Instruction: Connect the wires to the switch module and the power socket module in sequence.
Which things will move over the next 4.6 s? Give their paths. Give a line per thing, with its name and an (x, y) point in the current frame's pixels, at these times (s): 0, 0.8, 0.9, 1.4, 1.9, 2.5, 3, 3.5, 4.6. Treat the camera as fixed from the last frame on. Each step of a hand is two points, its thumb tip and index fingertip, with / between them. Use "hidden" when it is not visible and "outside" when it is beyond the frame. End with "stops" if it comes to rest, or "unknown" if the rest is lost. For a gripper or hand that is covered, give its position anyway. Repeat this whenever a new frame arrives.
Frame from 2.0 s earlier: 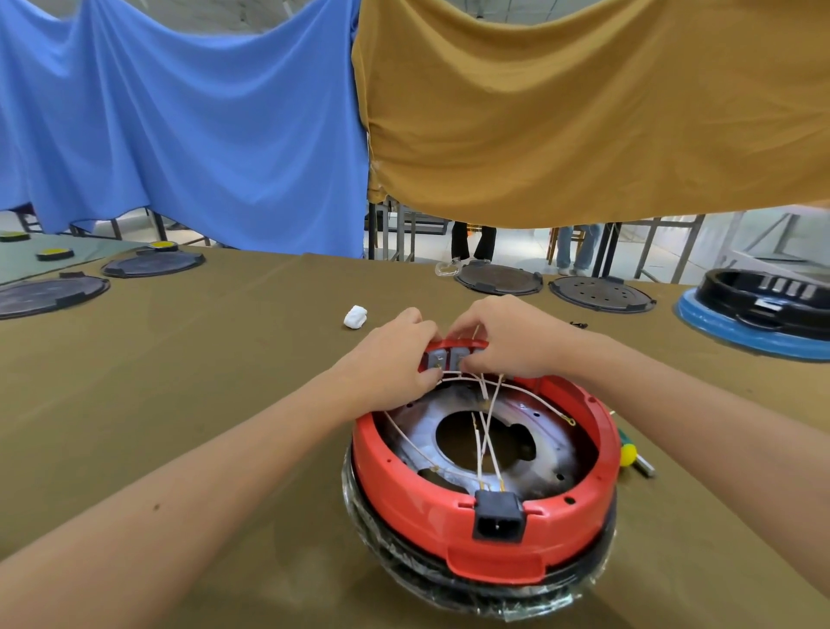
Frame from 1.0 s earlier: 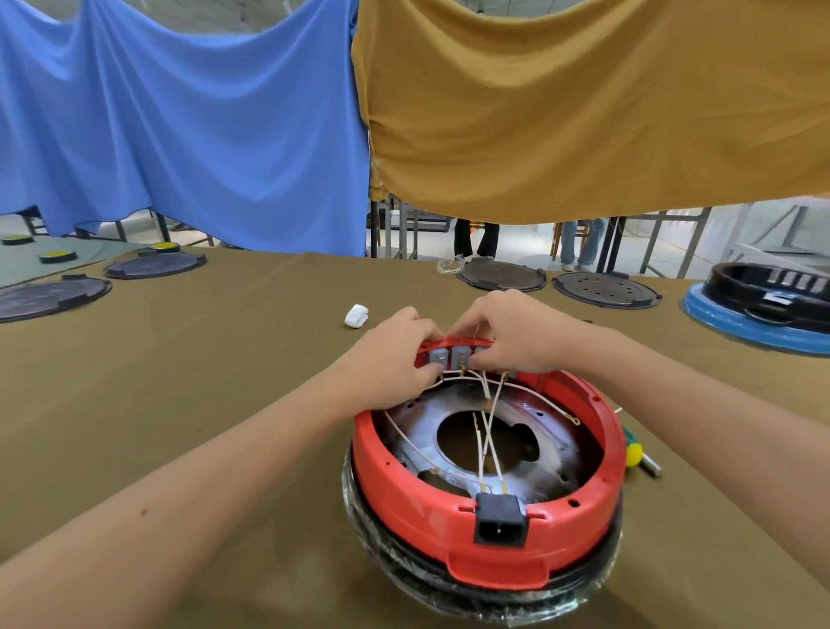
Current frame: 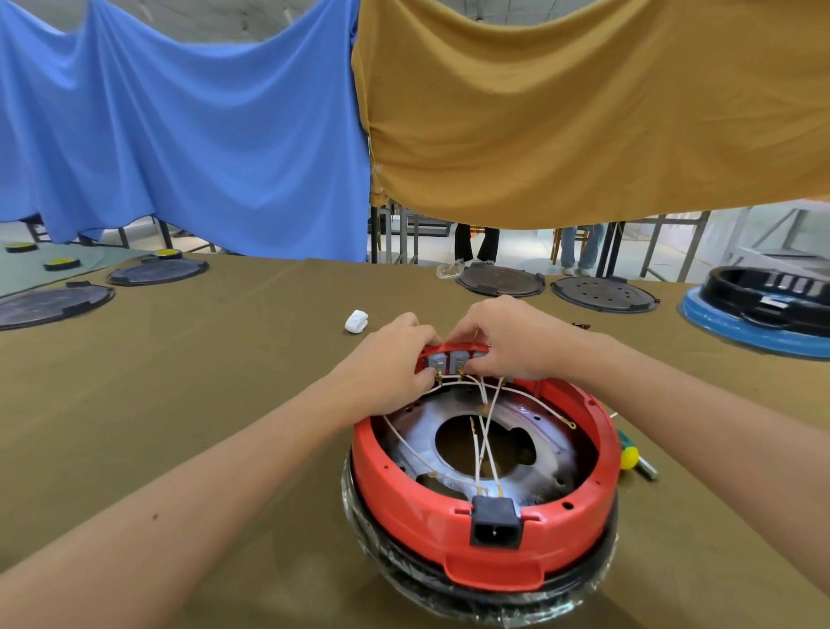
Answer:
white wire with brass terminals: hidden hidden hidden hidden hidden hidden (621, 385) (609, 383) (505, 306)
left hand: (437, 363)/(444, 342) (436, 362)/(435, 355) (435, 362)/(433, 355) (435, 364)/(438, 345) (437, 362)/(441, 343) (433, 346)/(436, 350) (426, 348)/(438, 347) (425, 348)/(439, 348) (440, 279)/(461, 304)
right hand: (459, 361)/(439, 345) (455, 373)/(449, 351) (457, 372)/(451, 351) (453, 375)/(444, 335) (459, 374)/(474, 364) (458, 345)/(450, 347) (615, 333)/(601, 329) (613, 375)/(637, 379) (501, 302)/(510, 296)

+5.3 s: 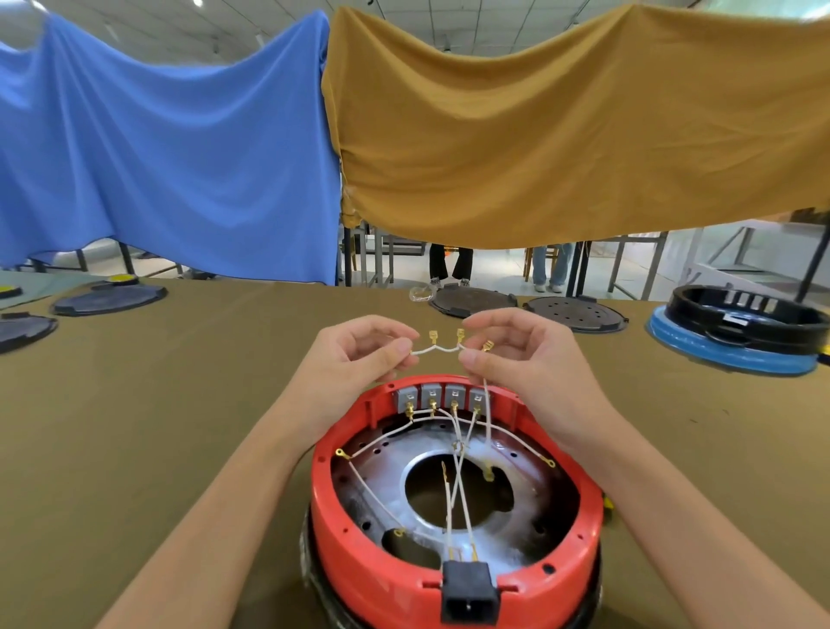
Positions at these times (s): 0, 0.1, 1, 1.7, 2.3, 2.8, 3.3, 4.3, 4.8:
white wire with brass terminals: (468, 355) (475, 357) (482, 372) (489, 421) (487, 414) (476, 431) (464, 440) (457, 449) (458, 439)
left hand: (409, 343)/(419, 335) (418, 349)/(425, 338) (422, 358)/(427, 350) (418, 374)/(428, 375) (397, 370)/(413, 357) (392, 387)/(412, 378) (399, 406)/(412, 377) (412, 398)/(412, 377) (404, 399)/(414, 375)
right hand: (463, 359)/(465, 327) (460, 360)/(459, 324) (443, 368)/(434, 330) (426, 376)/(415, 366) (423, 376)/(427, 383) (418, 402)/(420, 411) (414, 404)/(411, 407) (412, 399)/(417, 407) (421, 408)/(417, 383)

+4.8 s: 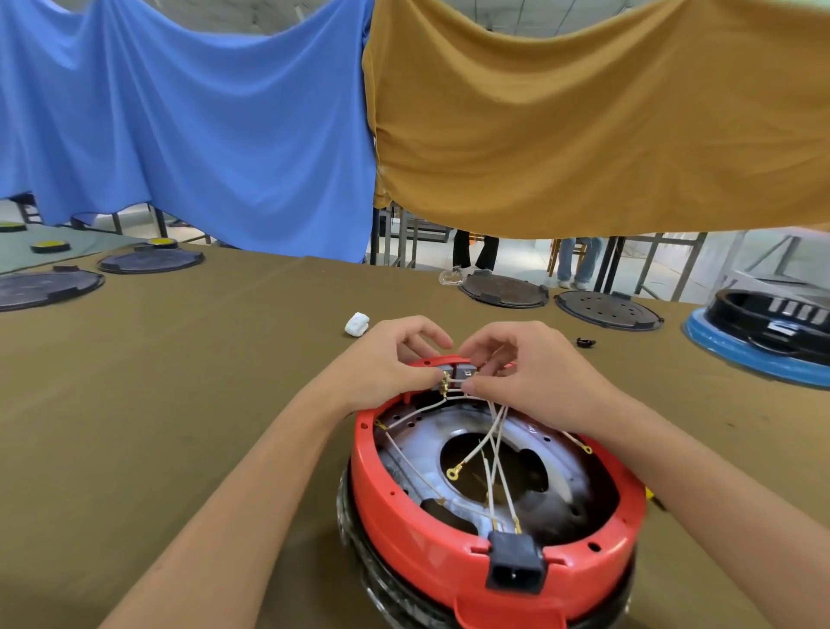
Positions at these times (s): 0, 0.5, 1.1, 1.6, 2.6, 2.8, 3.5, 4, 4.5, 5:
white wire with brass terminals: (497, 418) (503, 417) (504, 418) (504, 415) (516, 414) (522, 411) (527, 416) (520, 411) (512, 403) (516, 409)
left hand: (442, 375)/(454, 352) (455, 384)/(459, 381) (456, 387)/(458, 384) (450, 389)/(457, 386) (454, 384)/(456, 383) (457, 380)/(460, 373) (458, 377)/(464, 357) (458, 379)/(470, 353) (451, 378)/(460, 359) (474, 383)/(478, 386)
right hand: (461, 385)/(458, 360) (472, 386)/(473, 355) (473, 390)/(477, 357) (472, 392)/(478, 359) (465, 380)/(470, 352) (464, 376)/(468, 347) (467, 378)/(470, 379) (465, 385)/(466, 358) (485, 389)/(493, 374) (482, 387)/(483, 373)

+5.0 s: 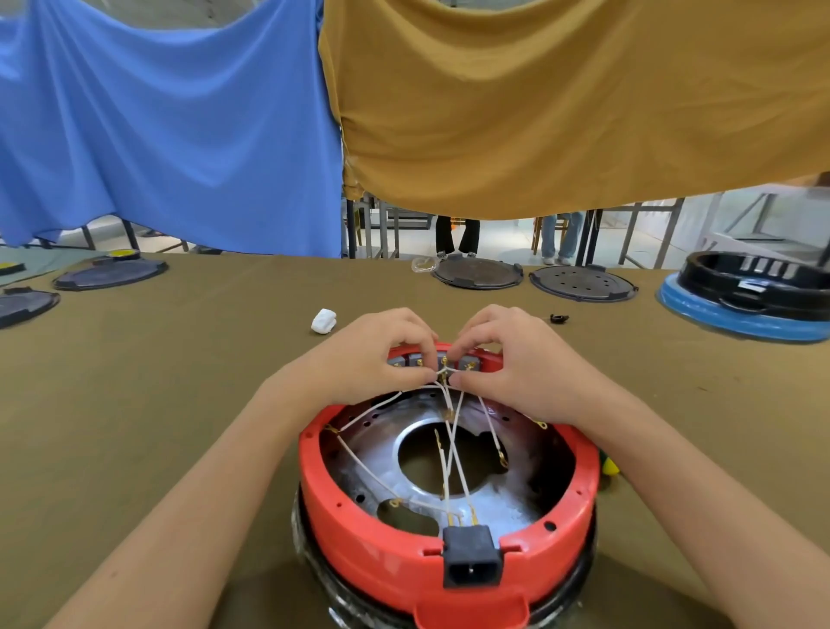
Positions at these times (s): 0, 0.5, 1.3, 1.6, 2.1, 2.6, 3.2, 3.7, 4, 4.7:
left hand: (435, 373)/(438, 375) (433, 374)/(436, 375) (430, 369)/(435, 372) (429, 370)/(436, 370) (427, 371)/(435, 373) (416, 376)/(436, 360) (422, 379)/(423, 383) stops
right hand: (442, 376)/(443, 361) (444, 374)/(446, 370) (437, 372)/(443, 364) (438, 369)/(440, 363) (438, 379)/(442, 361) (444, 392)/(446, 360) (429, 372)/(427, 369) (430, 372)/(425, 367) (432, 372)/(425, 372) (431, 374)/(424, 376)

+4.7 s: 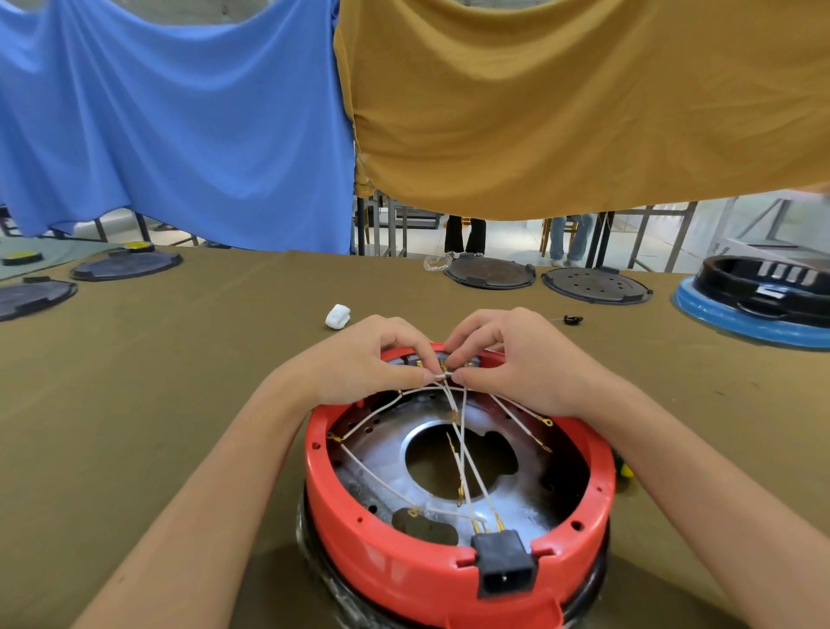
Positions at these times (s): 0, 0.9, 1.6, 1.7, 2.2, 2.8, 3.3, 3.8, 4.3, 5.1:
red round cooker base: (459, 485) (461, 484) (459, 485) (459, 484) (457, 483) (439, 477) (465, 487) stops
white wire with brass terminals: (493, 397) (485, 398) (487, 396) (486, 397) (486, 397) (464, 389) (487, 402) (491, 403) (490, 403) (449, 376)
left hand: (434, 375)/(444, 375) (437, 369)/(437, 354) (434, 367)/(437, 354) (433, 371)/(437, 347) (433, 369)/(442, 350) (420, 365)/(424, 350) (439, 380)/(449, 369) (444, 380)/(445, 381) stops
right hand: (449, 370)/(442, 372) (438, 371)/(429, 354) (439, 365)/(429, 349) (440, 367)/(427, 346) (441, 370)/(431, 337) (443, 370)/(451, 357) (448, 379)/(456, 366) (450, 383)/(457, 372) stops

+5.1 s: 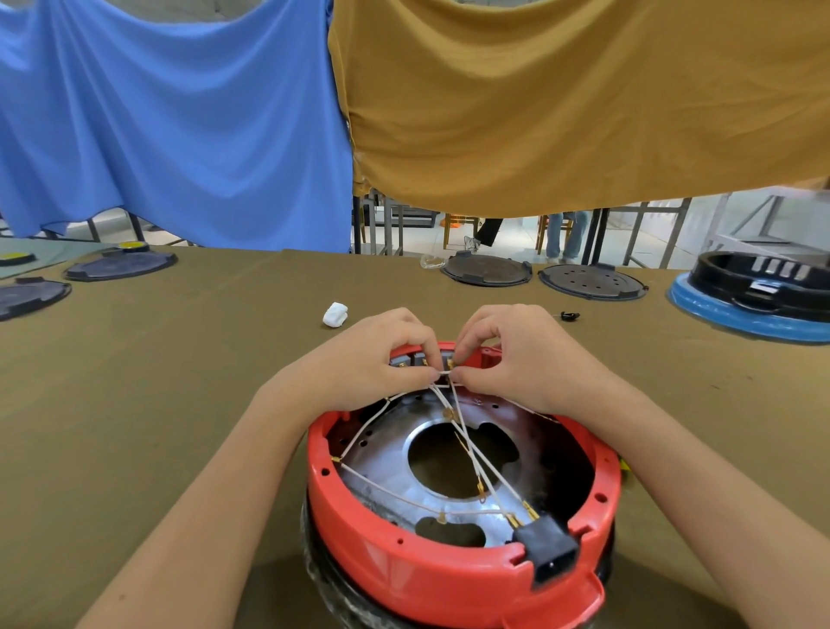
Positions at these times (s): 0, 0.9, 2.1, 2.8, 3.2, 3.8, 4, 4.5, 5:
white wire with brass terminals: (447, 372) (440, 367) (437, 364) (469, 371) (473, 377) (477, 381) (488, 387) stops
left hand: (443, 372)/(444, 375) (435, 372)/(434, 360) (432, 368)/(435, 343) (420, 371)/(438, 346) (415, 367)/(433, 344) (402, 371)/(424, 340) (409, 373)/(433, 342) (411, 373)/(431, 339) (417, 373)/(430, 358)
right hand: (448, 373)/(452, 368) (446, 369)/(448, 358) (437, 357)/(435, 331) (461, 331)/(445, 328) (469, 369)/(497, 390) (450, 362)/(455, 342) (435, 365)/(431, 339) (442, 364)/(434, 347) (431, 368)/(429, 351)

